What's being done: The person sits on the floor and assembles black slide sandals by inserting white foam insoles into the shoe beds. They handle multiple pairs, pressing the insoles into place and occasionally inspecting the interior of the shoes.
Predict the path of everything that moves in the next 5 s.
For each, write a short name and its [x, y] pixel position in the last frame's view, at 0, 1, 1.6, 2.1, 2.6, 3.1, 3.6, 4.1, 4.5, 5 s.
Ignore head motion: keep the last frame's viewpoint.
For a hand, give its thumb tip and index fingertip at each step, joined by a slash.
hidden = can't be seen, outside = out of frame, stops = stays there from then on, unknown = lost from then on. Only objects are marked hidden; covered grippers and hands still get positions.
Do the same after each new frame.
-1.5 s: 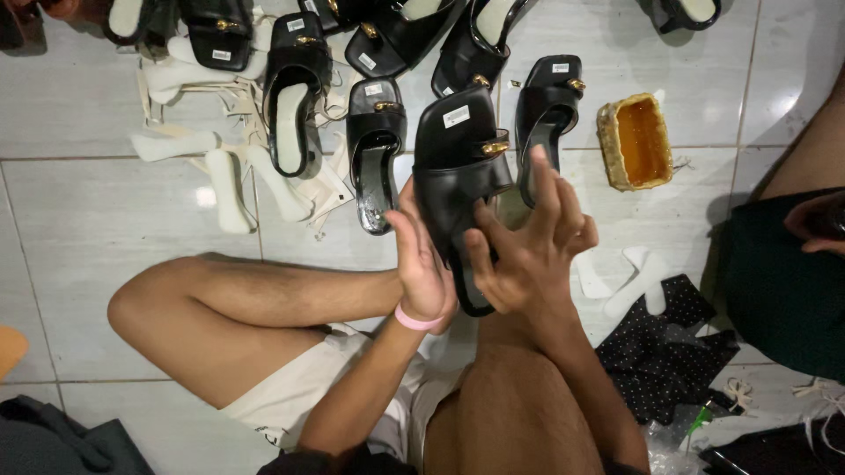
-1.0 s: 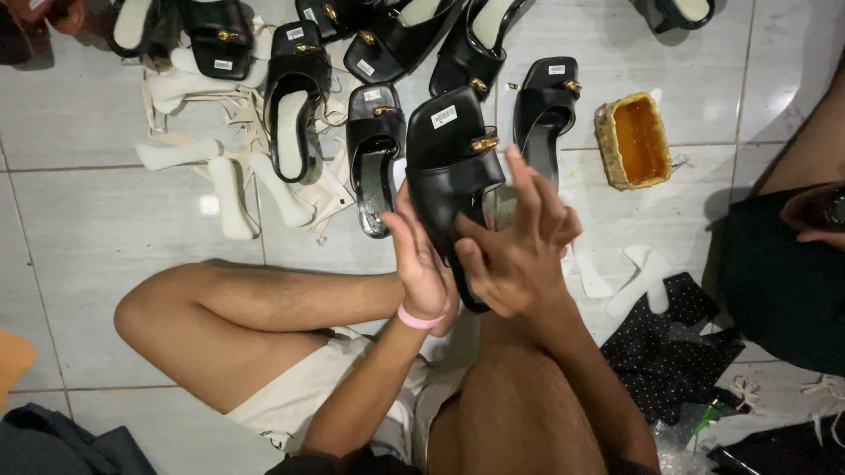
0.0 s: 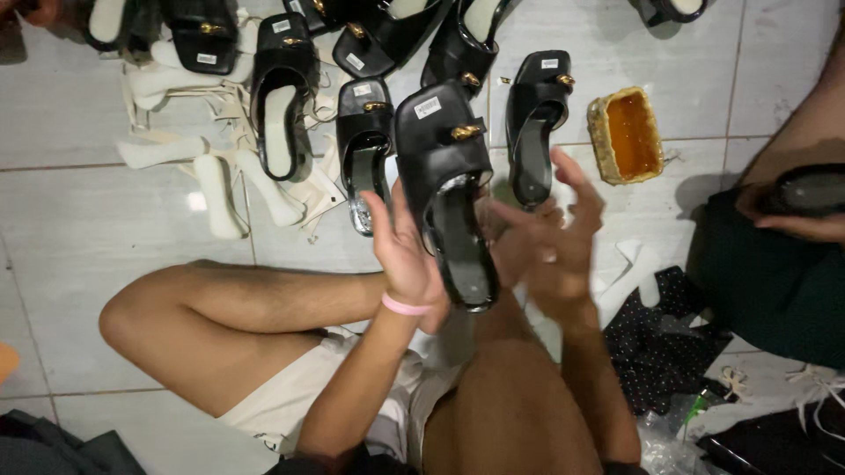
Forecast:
black slide sandal with gold ornament: [446, 189] [458, 199] [463, 199] [479, 187] [452, 169] [449, 156] [446, 159] [440, 159] [451, 162] [453, 165]
left hand: [361, 196]/[421, 159] [402, 195]/[433, 151] [401, 193]/[444, 153] [408, 198]/[443, 144] [380, 188]/[413, 131] [367, 179]/[406, 120] [380, 215]/[400, 135] [364, 205]/[391, 134] [359, 184]/[404, 133] [363, 171]/[421, 121]
right hand: [520, 238]/[501, 212] [632, 160]/[622, 151] [716, 218]/[714, 191] [514, 253]/[483, 228] [486, 300]/[469, 254] [473, 310]/[458, 264] [471, 248]/[460, 197] [471, 274]/[458, 220] [488, 275]/[467, 227] [468, 304]/[448, 270]

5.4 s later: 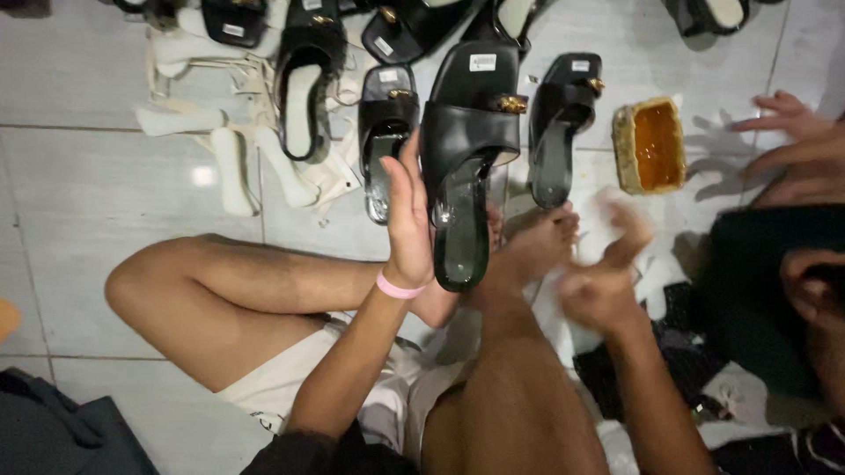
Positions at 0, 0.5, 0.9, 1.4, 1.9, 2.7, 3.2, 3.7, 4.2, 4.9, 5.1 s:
black slide sandal with gold ornament: [470, 161] [487, 180] [482, 179] [485, 176] [494, 172] [488, 175] [481, 185] [467, 192] [334, 231] [374, 235] [381, 194]
left hand: [379, 159]/[434, 113] [393, 181]/[446, 136] [389, 181]/[443, 135] [399, 170]/[458, 127] [405, 155]/[463, 117] [403, 160]/[461, 121] [403, 170]/[461, 134] [393, 175]/[452, 143] [317, 212]/[333, 175] [368, 213]/[381, 189] [384, 168]/[377, 148]
right hand: [544, 273]/[532, 257] [657, 177]/[644, 166] [681, 206]/[669, 188] [677, 234]/[680, 203] [495, 323]/[468, 279] [473, 315]/[453, 282] [496, 283]/[476, 230] [466, 290]/[457, 247] [497, 268]/[490, 223] [466, 206]/[419, 144] [471, 198]/[435, 140]

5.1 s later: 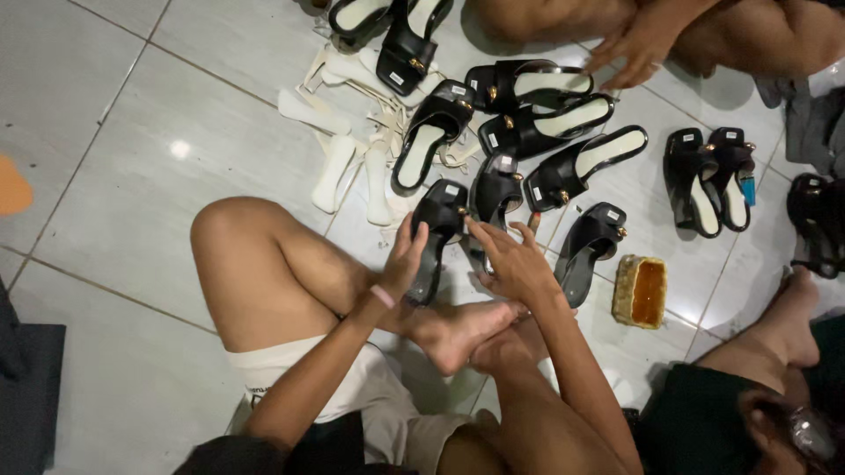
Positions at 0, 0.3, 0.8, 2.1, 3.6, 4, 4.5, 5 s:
black slide sandal with gold ornament: [434, 237] [433, 229] [429, 221] stops
white foam insole: [379, 183] [379, 183] [379, 183] [369, 197] [330, 235] [435, 264] [490, 246] [500, 249]
white foam insole: hidden hidden hidden hidden [485, 213] [541, 270] hidden hidden
left hand: [424, 220]/[417, 202] [439, 243]/[413, 212] [392, 213]/[390, 199] [359, 198]/[344, 172] [305, 216]/[306, 183] [416, 234]/[426, 219] [487, 221]/[493, 195] [458, 231]/[455, 217]
right hand: [479, 275]/[474, 217] [496, 279]/[519, 245] [515, 279]/[538, 249] [379, 227]/[375, 179] [513, 211]/[567, 180] [572, 242]/[608, 225] [490, 280]/[512, 239] [490, 270]/[519, 239]

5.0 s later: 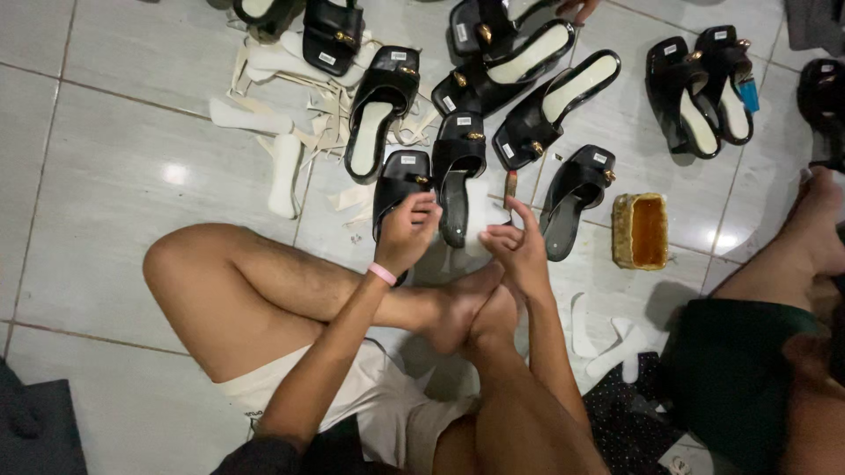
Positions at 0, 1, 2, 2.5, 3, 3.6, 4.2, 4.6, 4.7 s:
white foam insole: [485, 218] [455, 206] [447, 204] [447, 205] [448, 203] [452, 205] [452, 203] [460, 200] [460, 202]
left hand: [442, 206]/[437, 191] [462, 217]/[451, 215] [453, 216]/[442, 213] [453, 219]/[442, 217] [452, 222]/[437, 213] [455, 198]/[445, 181] [462, 186]/[450, 177] [463, 194]/[456, 183] [458, 200]/[453, 190]
right hand: [484, 238]/[509, 200] [472, 219]/[504, 179] [448, 233]/[476, 187] [448, 236]/[476, 192] [449, 237]/[472, 195] [450, 239]/[460, 203] [451, 239]/[462, 203] [451, 241]/[471, 206] [463, 237]/[475, 207]

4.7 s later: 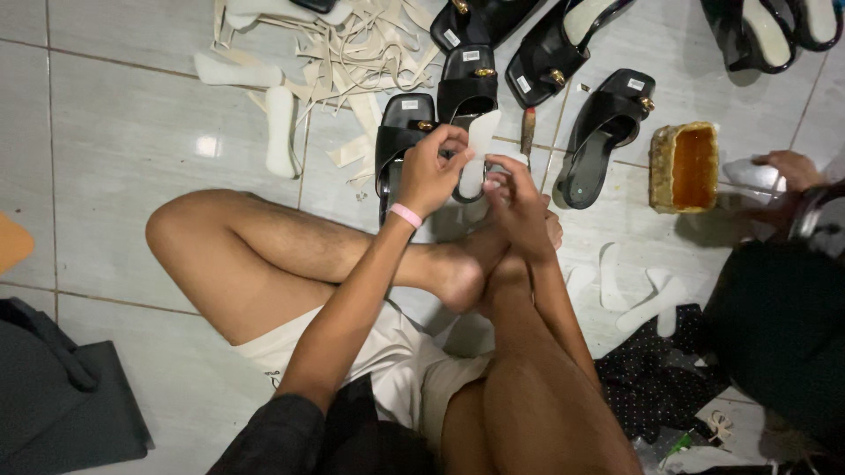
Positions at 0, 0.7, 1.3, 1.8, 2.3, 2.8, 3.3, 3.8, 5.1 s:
white foam insole: [477, 152] [483, 171] [474, 187] [453, 155] [454, 141] [460, 156] [466, 166] stops
left hand: [474, 150]/[468, 138] [473, 200]/[467, 168] [457, 203]/[454, 190] [450, 195]/[441, 177] [447, 165]/[439, 155] [458, 179]/[451, 170] [462, 187]/[455, 177] [464, 185]/[458, 177] [466, 187]/[456, 168]
right hand: [482, 190]/[493, 155] [479, 197]/[498, 157] [480, 198]/[494, 148] [484, 192]/[495, 147] [486, 175]/[500, 142] [490, 195]/[504, 152] [478, 214]/[502, 160] stops

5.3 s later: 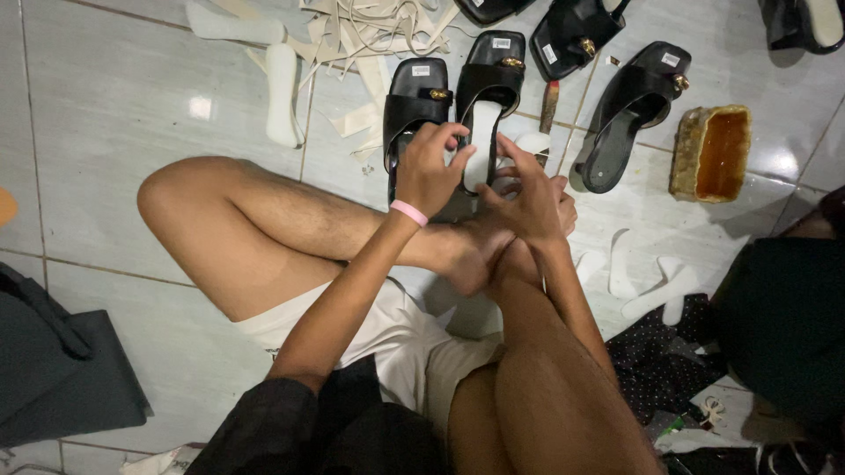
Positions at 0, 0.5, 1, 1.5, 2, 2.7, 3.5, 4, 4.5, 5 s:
left hand: [472, 148]/[464, 133] [482, 135]/[472, 125] [493, 124]/[477, 115] [488, 130]/[469, 108] [467, 146]/[470, 111] [470, 146]/[467, 114] [470, 138]/[469, 121] [471, 136]/[462, 121] [477, 116]/[460, 91] [488, 94]/[464, 39]
right hand: [480, 192]/[496, 139] [478, 193]/[491, 140] [477, 193]/[488, 136] [477, 194]/[485, 136] [474, 197]/[482, 134] [476, 180]/[483, 134] [476, 170]/[480, 134] [477, 165]/[511, 122] [475, 164]/[501, 120] [474, 165]/[506, 115]

